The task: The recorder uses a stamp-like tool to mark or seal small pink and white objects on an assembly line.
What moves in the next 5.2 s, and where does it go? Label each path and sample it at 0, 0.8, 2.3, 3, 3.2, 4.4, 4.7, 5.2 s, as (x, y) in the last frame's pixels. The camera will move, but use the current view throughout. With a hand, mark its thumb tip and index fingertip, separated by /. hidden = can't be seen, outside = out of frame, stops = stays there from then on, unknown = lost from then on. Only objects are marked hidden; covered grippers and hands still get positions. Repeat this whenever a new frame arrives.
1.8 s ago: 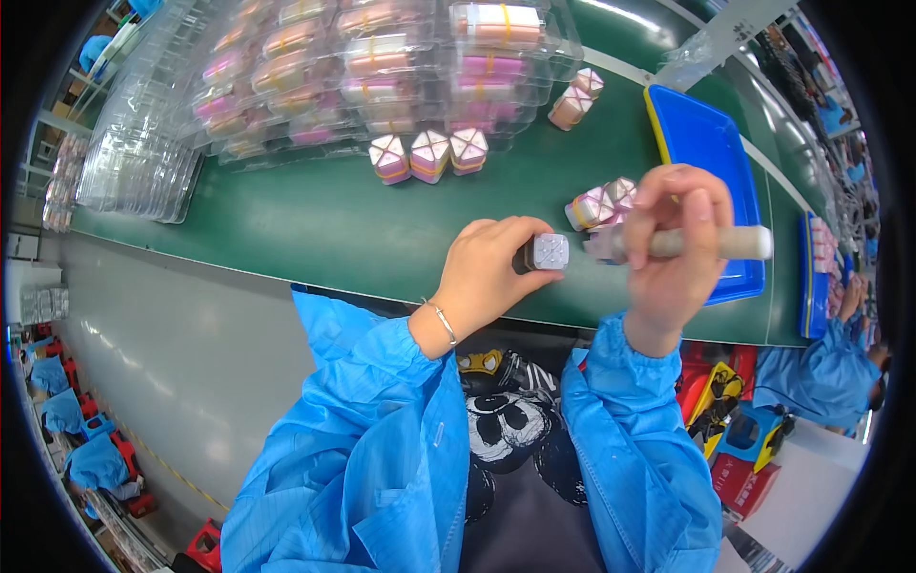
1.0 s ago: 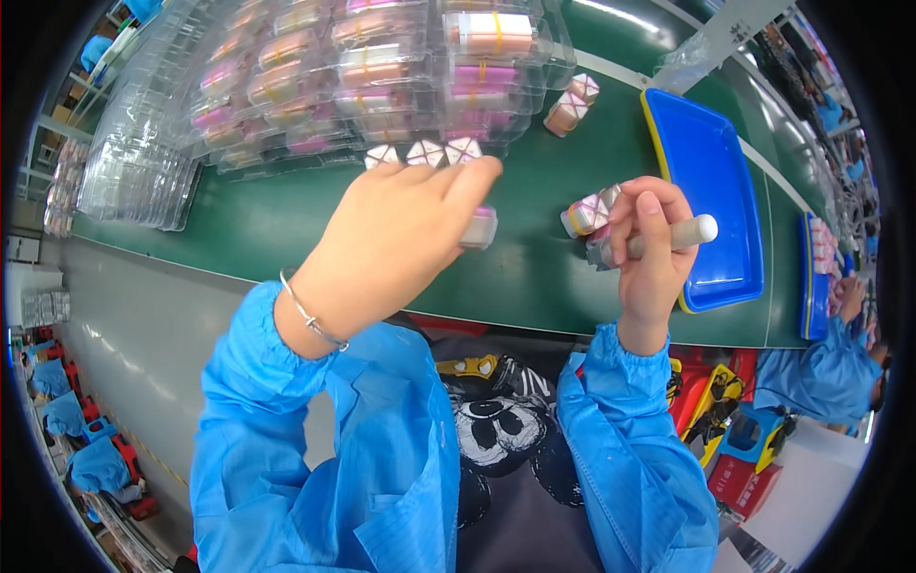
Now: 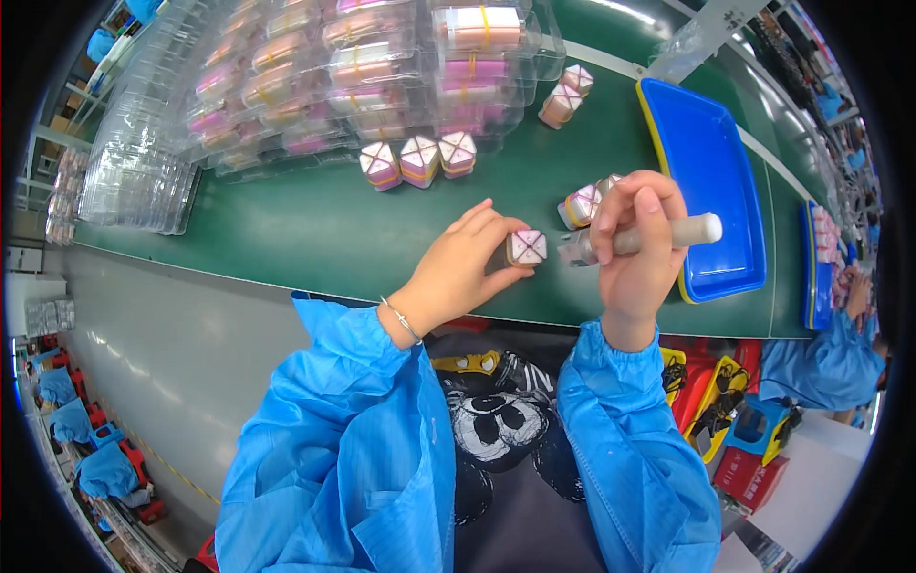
white-handled stamping tool: (644, 239) (578, 230) (549, 219) (591, 235) (632, 234) (579, 241) (583, 243) (586, 232)
banded pink and white bundle: (525, 248) (521, 253) (502, 250) (571, 222) stops
banded pink and white bundle: (379, 166) (379, 166) (379, 166) (371, 167) (413, 212) (525, 250) stops
banded pink and white bundle: (580, 208) hidden hidden (589, 179) (594, 187) stops
left hand: (523, 272)/(520, 231) (532, 277)/(522, 233) (454, 219)/(513, 209) (394, 174)/(362, 149) (447, 223)/(416, 185) (553, 269)/(536, 232) stops
right hand: (642, 194)/(619, 184) (549, 183)/(527, 180) (514, 217)/(526, 217) (583, 241)/(576, 201) (601, 221)/(604, 182) (547, 190)/(529, 179) (556, 196)/(538, 183) (561, 184)/(542, 172)

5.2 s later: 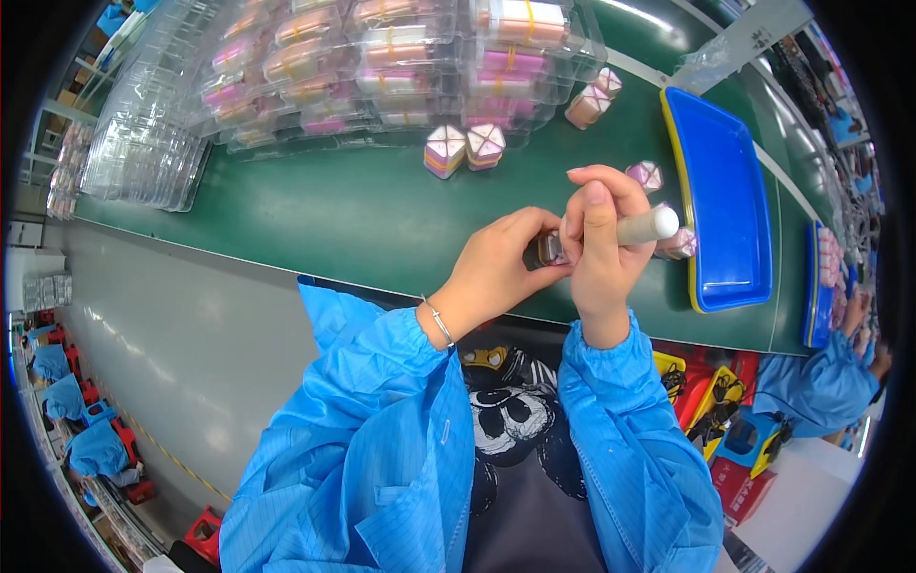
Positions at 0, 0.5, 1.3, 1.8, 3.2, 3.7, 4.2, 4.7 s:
white-handled stamping tool: (613, 235) (629, 234) (620, 236) (631, 214) (595, 255) (600, 253) (646, 251) (567, 229)
banded pink and white bundle: (545, 251) (553, 245) (560, 219) (561, 195) stops
banded pink and white bundle: (444, 150) (444, 150) (444, 150) (472, 196) (540, 261) (540, 266) (544, 256) (511, 253)
left hand: (566, 269)/(555, 232) (563, 271)/(558, 226) (449, 166)/(404, 138) (491, 220)/(466, 168) (558, 269)/(534, 244) (557, 276)/(547, 240) (552, 284)/(550, 236) (446, 208)/(519, 204)
right hand: (592, 186)/(574, 172) (626, 188)/(612, 162) (581, 242)/(578, 200) (614, 208)/(609, 159) (562, 212)/(546, 201) (566, 210)/(548, 202) (678, 209)/(653, 197) (529, 235)/(528, 237)

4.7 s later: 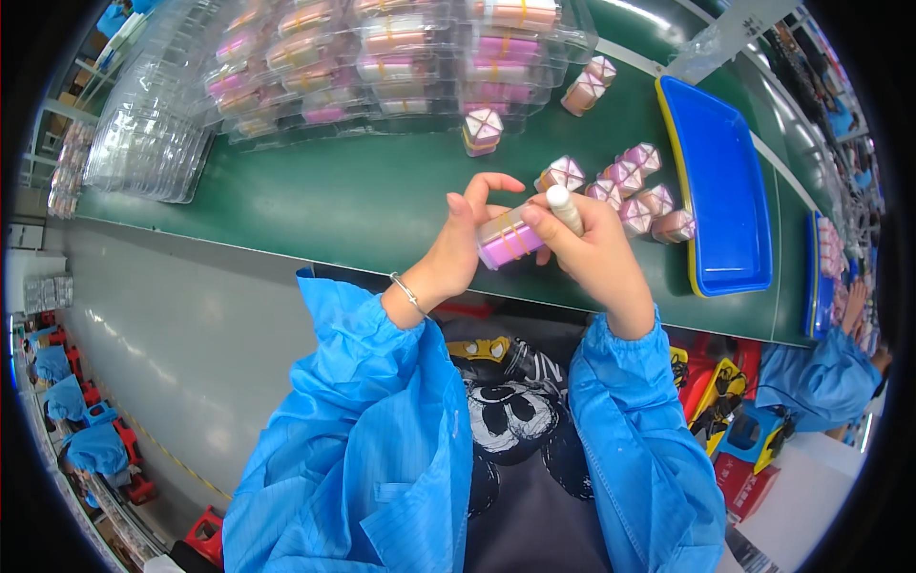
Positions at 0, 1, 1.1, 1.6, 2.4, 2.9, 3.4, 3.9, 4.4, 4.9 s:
white-handled stamping tool: (567, 212) (697, 260) (671, 240) (594, 214) (582, 221) (657, 212) (604, 246) (588, 265) (629, 271) (657, 252)
banded pink and white bundle: (511, 236) (591, 213) stops
banded pink and white bundle: (482, 132) (535, 234) (534, 234) (530, 237) (527, 240) (502, 233) (554, 222) (555, 213) stops
banded pink and white bundle: (582, 95) (582, 95) (582, 95) (582, 95) (582, 95) (582, 95) (582, 95) (550, 131) (514, 171) (479, 213)
left hand: (446, 188)/(519, 190) (542, 259)/(538, 213) (543, 260)/(538, 214) (549, 256)/(536, 221) (544, 255)/(528, 221) (442, 178)/(521, 194) (442, 146)/(459, 138) (612, 103)/(627, 73) (604, 122)/(634, 82) (498, 235)/(475, 163)
right hand: (529, 218)/(528, 221) (693, 218)/(678, 182) (682, 204)/(662, 166) (561, 175)/(541, 160) (546, 181)/(527, 173) (620, 188)/(606, 186) (569, 247)/(559, 211) (573, 256)/(554, 216) (596, 248)/(593, 216) (655, 210)/(638, 183)

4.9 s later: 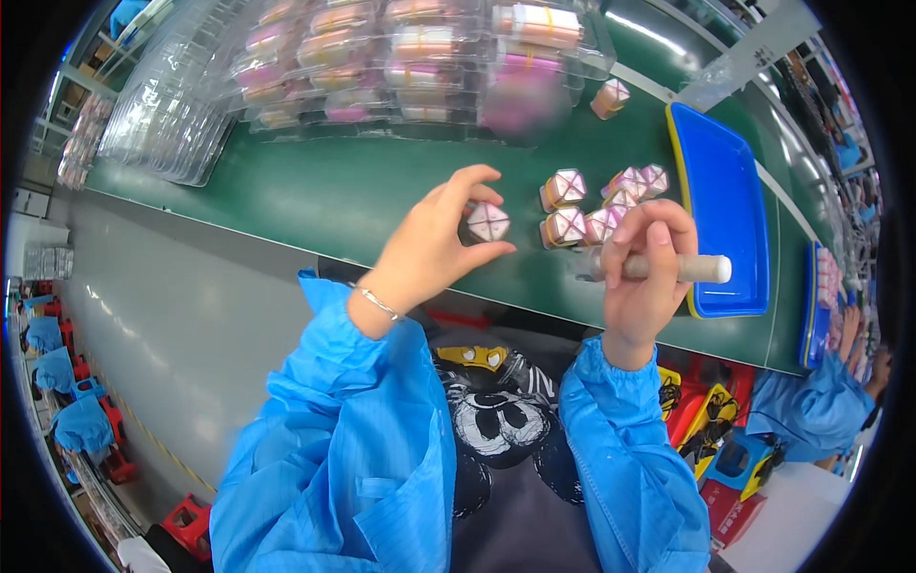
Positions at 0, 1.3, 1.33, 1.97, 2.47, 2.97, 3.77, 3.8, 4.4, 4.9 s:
white-handled stamping tool: (655, 266) (522, 195) (526, 195) (540, 206) (546, 201) (555, 195) (693, 301) (685, 302) (719, 310) (636, 242)
banded pink and white bundle: (487, 222) (497, 227) (498, 228) (502, 236) (504, 233) (502, 241) (646, 277) (645, 279) (656, 265) (656, 265)
banded pink and white bundle: (610, 99) (610, 99) (610, 99) (610, 99) (610, 99) (610, 99) (608, 91) (609, 92) (592, 150) (506, 240)
left hand: (504, 245)/(487, 174) (525, 231)/(510, 216) (524, 231)/(510, 216) (517, 234)/(507, 222) (521, 237)/(504, 219) (419, 156)/(524, 179) (632, 146)/(648, 113) (633, 139)/(649, 108) (592, 171)/(611, 116) (528, 262)/(503, 227)
right hand: (655, 226)/(641, 200) (480, 151)/(468, 140) (480, 154)/(468, 143) (499, 166)/(483, 153) (521, 160)/(507, 143) (513, 202)/(510, 210) (659, 304)/(663, 254) (658, 304)/(658, 258) (692, 279)/(696, 252) (640, 205)/(610, 168)

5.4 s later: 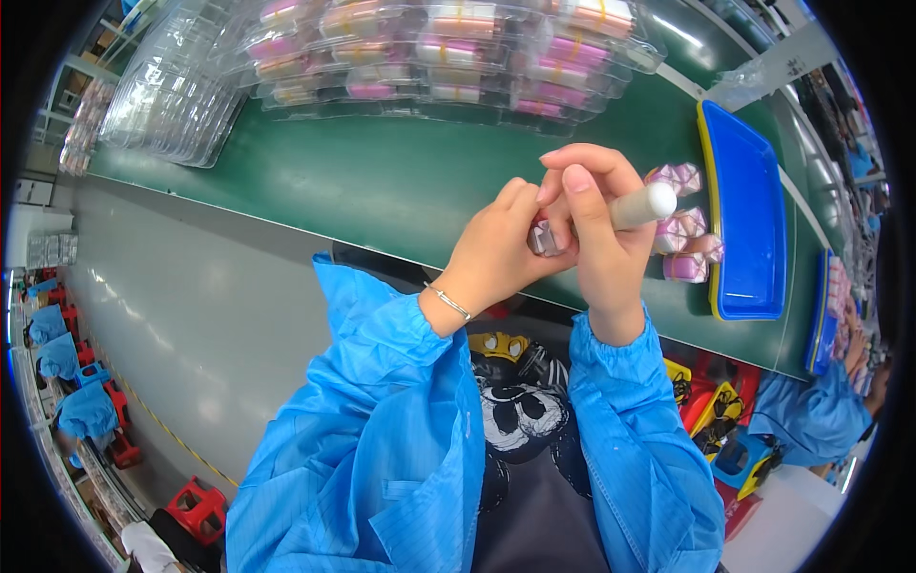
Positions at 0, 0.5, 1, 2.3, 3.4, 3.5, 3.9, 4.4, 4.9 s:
white-handled stamping tool: (608, 216) (602, 224) (596, 223) (723, 324) (778, 144) (785, 112) outside (715, 121) (664, 178)
banded pink and white bundle: hidden hidden hidden (618, 193) outside outside outside outside outside
banded pink and white bundle: (544, 238) (541, 243) (539, 241) (698, 262) (756, 57) (761, 29) outside outside outside
left hand: (569, 250)/(546, 207) (562, 245)/(550, 223) (558, 246)/(549, 227) (606, 253)/(633, 180) outside outside (612, 29)/outside outside (641, 262)/(657, 186)
right hand: (571, 172)/(550, 154) (564, 181)/(545, 166) (568, 180)/(552, 165) (686, 293)/(704, 280) (727, 98)/(745, 65) (731, 63)/(744, 35) outside (705, 130)/(702, 109) (660, 208)/(645, 172)

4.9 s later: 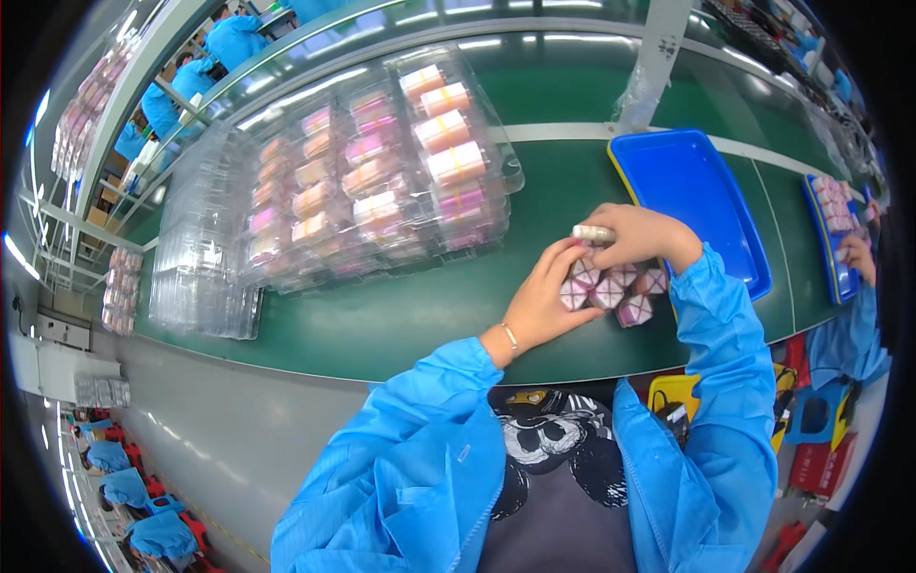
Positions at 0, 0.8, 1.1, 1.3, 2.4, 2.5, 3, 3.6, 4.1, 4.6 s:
white-handled stamping tool: (597, 235) (562, 149) (370, 89) (386, 114) (398, 112) (398, 103) (367, 98) (679, 219) (634, 284) (737, 245)
banded pink and white bundle: (574, 294) (505, 267) (353, 175) (364, 188) hidden hidden hidden (368, 195) stops
banded pink and white bundle: (651, 282) (651, 282) (651, 282) (651, 282) (651, 282) (651, 282) (651, 282) (651, 282) (676, 256) (701, 227)
banded pink and white bundle: (607, 294) (607, 294) (607, 294) (607, 294) (607, 294) (607, 294) (607, 294) (607, 294) (607, 294) (623, 268)
left hand: (598, 318)/(586, 251) (519, 238)/(524, 180) (374, 167)/(363, 115) (375, 185)/(362, 133) (433, 170)/(380, 121) (432, 170)/(380, 121) (389, 156)/(386, 135) (394, 110)/(389, 81) (545, 237)/(552, 183) (632, 291)/(644, 242)
right hand: (600, 265)/(582, 236) (533, 188)/(491, 135) (380, 117)/(336, 94) (380, 142)/(349, 121) (398, 125)/(370, 106) (396, 116)/(371, 94) (379, 100)/(355, 82) (664, 236)/(660, 191) (625, 310)/(641, 243) (693, 255)/(706, 197)

